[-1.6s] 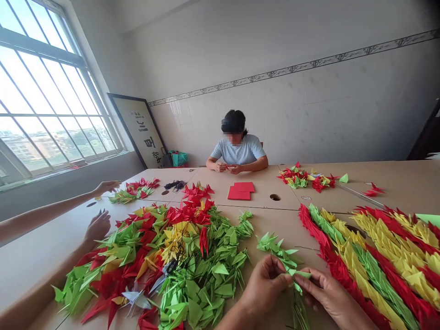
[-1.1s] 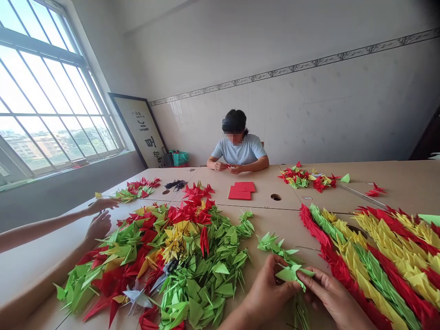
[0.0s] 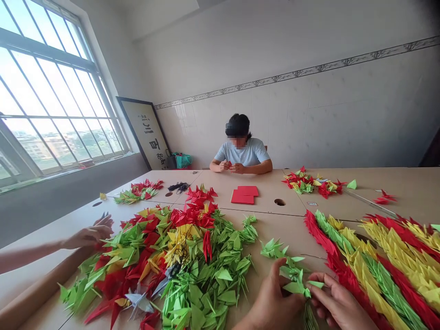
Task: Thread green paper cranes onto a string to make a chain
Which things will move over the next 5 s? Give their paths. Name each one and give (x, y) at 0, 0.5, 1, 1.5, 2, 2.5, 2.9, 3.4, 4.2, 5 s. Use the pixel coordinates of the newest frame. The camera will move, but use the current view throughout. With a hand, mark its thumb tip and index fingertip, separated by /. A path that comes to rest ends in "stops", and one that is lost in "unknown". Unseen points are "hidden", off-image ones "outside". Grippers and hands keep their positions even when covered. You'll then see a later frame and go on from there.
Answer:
string of green paper cranes: (294, 275) (288, 258) (290, 264) (292, 264) (288, 264) (287, 264) (287, 264) (290, 265) stops
left hand: (310, 303)/(290, 262) (301, 290)/(279, 255) (309, 301)/(286, 259) (301, 307)/(293, 269) (306, 298)/(299, 282) (286, 293)/(296, 285) (299, 289)/(295, 284) (299, 292)/(292, 287) (304, 288)/(289, 282) (311, 318)/(289, 264)
right hand: (307, 282)/(306, 278) (311, 281)/(312, 272) (300, 289)/(294, 270) (308, 278)/(308, 272) (303, 283)/(301, 284) (301, 289)/(299, 291) (298, 290)/(299, 292) (296, 296)/(303, 302) (299, 292)/(298, 295) (307, 285)/(308, 293)

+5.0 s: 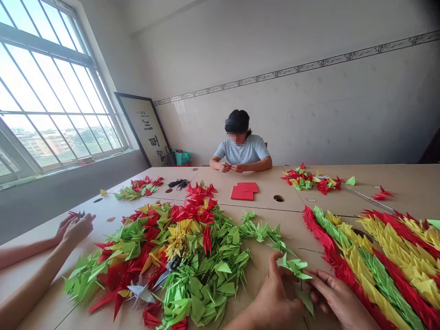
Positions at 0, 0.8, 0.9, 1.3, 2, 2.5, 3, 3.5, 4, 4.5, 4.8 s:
left hand: (307, 308)/(287, 258) (291, 280)/(274, 247) (291, 278)/(274, 247) (298, 279)/(278, 248) (305, 289)/(280, 248) (302, 300)/(292, 256) (305, 293)/(290, 257) (292, 269)/(280, 253) (299, 275)/(293, 277) (306, 286)/(292, 284) (304, 282)/(290, 282)
right hand: (304, 277)/(304, 284) (305, 270)/(296, 263) (298, 276)/(291, 268) (296, 277)/(297, 284) (303, 273)/(307, 281) (303, 273)/(308, 283) (301, 275)/(306, 283) (300, 274)/(301, 278) (303, 277)/(302, 271) (298, 293)/(300, 287) (299, 288)/(300, 284)

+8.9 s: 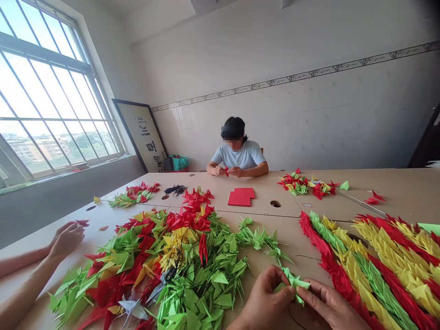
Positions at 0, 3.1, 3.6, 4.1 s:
string of green paper cranes: (286, 271) (286, 275) (284, 267) (289, 281)
left hand: (296, 292)/(288, 286) (280, 265)/(274, 267) (282, 268)/(290, 278) (272, 260)/(281, 264)
right hand: (296, 294)/(293, 292) (302, 296)/(305, 308) (302, 284)/(301, 284) (305, 281)/(302, 284)

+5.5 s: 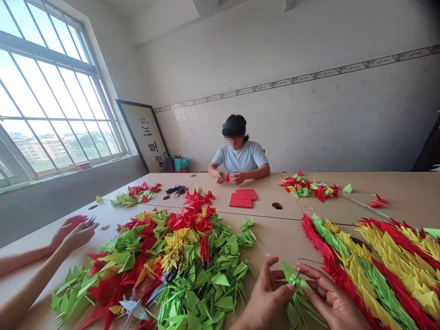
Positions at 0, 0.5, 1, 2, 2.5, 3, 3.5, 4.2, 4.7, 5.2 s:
string of green paper cranes: (296, 291) (302, 297) (306, 302) (301, 297) (299, 293) (291, 290) (300, 296) (294, 291) (293, 288) (291, 289)
left hand: (296, 288)/(283, 263) (309, 311)/(299, 281) (305, 319)/(300, 280) (288, 287)/(294, 284) (288, 293)/(290, 277) (288, 281)/(282, 273) (295, 300)/(293, 298) (289, 293)/(289, 282) (294, 286)/(286, 276) (275, 266)/(279, 267)
right hand: (302, 286)/(296, 268) (303, 285)/(300, 274) (310, 278)/(310, 270) (311, 279)/(310, 274) (313, 275)/(312, 273) (309, 281)/(306, 273) (307, 287)/(307, 291) (304, 284)/(304, 287) (308, 281)/(306, 274) unknown

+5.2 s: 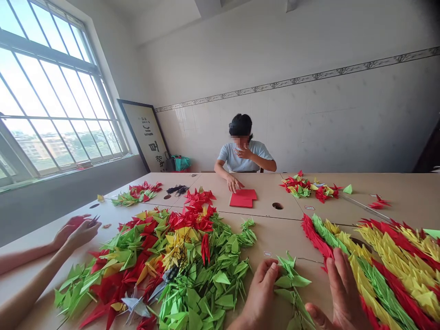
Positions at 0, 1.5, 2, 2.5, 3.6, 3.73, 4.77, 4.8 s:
left hand: (276, 265)/(280, 266) (281, 268)/(284, 272) (285, 270)/(286, 272) (283, 269)/(286, 273) stops

